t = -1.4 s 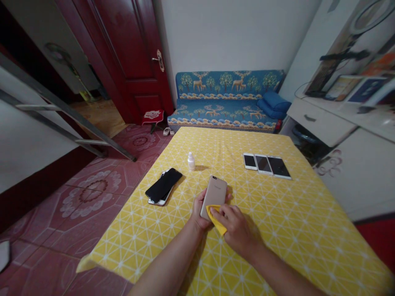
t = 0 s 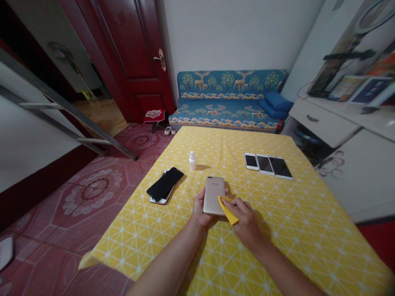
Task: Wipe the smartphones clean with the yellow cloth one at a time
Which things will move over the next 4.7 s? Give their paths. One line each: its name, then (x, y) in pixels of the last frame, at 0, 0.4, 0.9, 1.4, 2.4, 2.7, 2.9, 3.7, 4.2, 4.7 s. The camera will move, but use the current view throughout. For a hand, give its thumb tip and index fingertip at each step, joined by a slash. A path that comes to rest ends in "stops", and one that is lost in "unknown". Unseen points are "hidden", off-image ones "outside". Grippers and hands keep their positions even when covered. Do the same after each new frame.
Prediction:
gold smartphone: (214, 196) (219, 195) (216, 192) (217, 193) (223, 200) (226, 208) (226, 210) (217, 197) (229, 192) (257, 186)
yellow cleaning cloth: (228, 211) (241, 205) (235, 212) (238, 213) (249, 216) (240, 212) (241, 197) (235, 188) stops
left hand: (208, 187)/(222, 184) (212, 191)/(219, 185) (216, 196)/(209, 180) (216, 196)/(209, 181) (219, 194)/(221, 189) (225, 197)/(228, 192) (226, 198)/(230, 192) (213, 194)/(215, 191) (215, 191)/(219, 183) (214, 189)/(220, 183)
right hand: (233, 211)/(221, 200) (242, 210)/(237, 199) (243, 217)/(238, 197) (245, 219)/(237, 198) (251, 219)/(239, 205) (247, 215)/(232, 201) (247, 202)/(233, 188) (221, 204)/(221, 213) (242, 202)/(241, 206) (264, 194)/(267, 197)

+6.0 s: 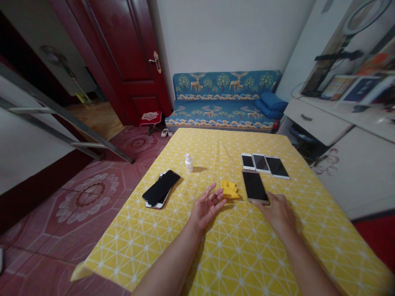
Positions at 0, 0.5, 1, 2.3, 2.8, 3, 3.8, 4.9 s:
yellow cleaning cloth: (230, 190) (230, 190) (230, 190) (236, 195) (247, 192) (246, 190) (224, 186) (214, 194)
black smartphone: (161, 187) (161, 187) (164, 186) (218, 198) (217, 193) (217, 192) (219, 197) (218, 195)
left hand: (210, 191)/(215, 185) (208, 192)/(209, 186) (166, 193)/(159, 175) (221, 200)/(216, 190) (216, 192)/(220, 187) (209, 185)/(224, 187) (211, 188)/(226, 191) (214, 192)/(221, 191)
right hand: (255, 199)/(265, 194) (253, 198)/(264, 192) (257, 197)/(265, 192) (240, 198)/(233, 193) (251, 191)/(248, 190) (251, 188)/(247, 186) (234, 196)/(223, 184) (224, 200)/(209, 191)

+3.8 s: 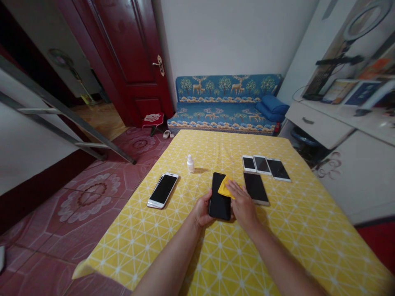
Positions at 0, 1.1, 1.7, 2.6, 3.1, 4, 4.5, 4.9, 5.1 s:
yellow cleaning cloth: (226, 187) (216, 194) (211, 215) (218, 197) (221, 184) (220, 183) (218, 202) (218, 218) (223, 204)
right hand: (236, 197)/(225, 185) (225, 201)/(211, 192) (223, 223)/(205, 214) (229, 205)/(213, 195) (231, 192)/(217, 181) (234, 192)/(219, 181) (230, 210)/(214, 200) (232, 226)/(213, 216) (234, 210)/(218, 201)

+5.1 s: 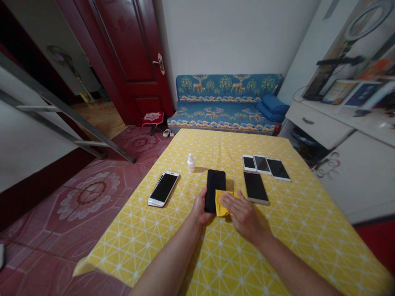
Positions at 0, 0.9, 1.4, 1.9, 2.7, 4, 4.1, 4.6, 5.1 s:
yellow cleaning cloth: (223, 203) (212, 208) (235, 199) (226, 212) (224, 184) (217, 184) (219, 188) (223, 214) (226, 203)
black smartphone: (215, 192) (218, 191) (212, 191) (219, 192) (225, 197) (226, 198) (225, 197) (221, 192) (223, 194)
left hand: (209, 187)/(223, 190) (212, 189)/(225, 193) (210, 188)/(215, 185) (218, 193)/(218, 181) (224, 200)/(221, 184) (223, 201)/(221, 190) (221, 200)/(220, 188) (212, 191)/(215, 180) (218, 193)/(216, 181)
right hand: (234, 209)/(218, 200) (223, 213)/(208, 207) (239, 196)/(235, 193) (237, 221)/(223, 211) (229, 193)/(220, 183) (225, 192)/(213, 185) (225, 196)/(213, 189) (235, 223)/(218, 214) (236, 209)/(221, 200)

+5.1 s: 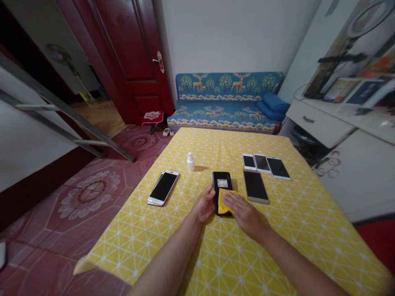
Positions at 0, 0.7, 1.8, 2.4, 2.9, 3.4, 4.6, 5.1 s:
yellow cleaning cloth: (225, 201) (225, 207) (225, 181) (240, 191) (232, 187) (230, 191) stops
black smartphone: (223, 193) (224, 192) (223, 194) (215, 184) (215, 184) (215, 190) (208, 190) (209, 190)
left hand: (217, 192)/(216, 180) (217, 192)/(216, 180) (217, 190)/(215, 179) (209, 184)/(206, 174) (210, 185)/(207, 174) (210, 188)/(211, 181) (201, 182)/(215, 179) (200, 182)/(215, 179)
right hand: (235, 208)/(220, 199) (233, 216)/(219, 206) (235, 191)/(224, 179) (244, 190)/(240, 191) (233, 189)/(230, 191) unknown

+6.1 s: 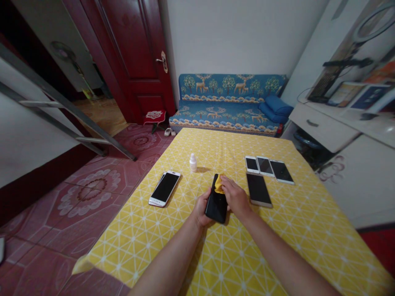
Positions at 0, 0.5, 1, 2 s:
yellow cleaning cloth: (219, 184) (212, 193) (206, 216) (214, 205)
right hand: (224, 186)/(217, 182) (219, 195)/(208, 190) (215, 222)/(201, 215) (222, 210)/(209, 200)

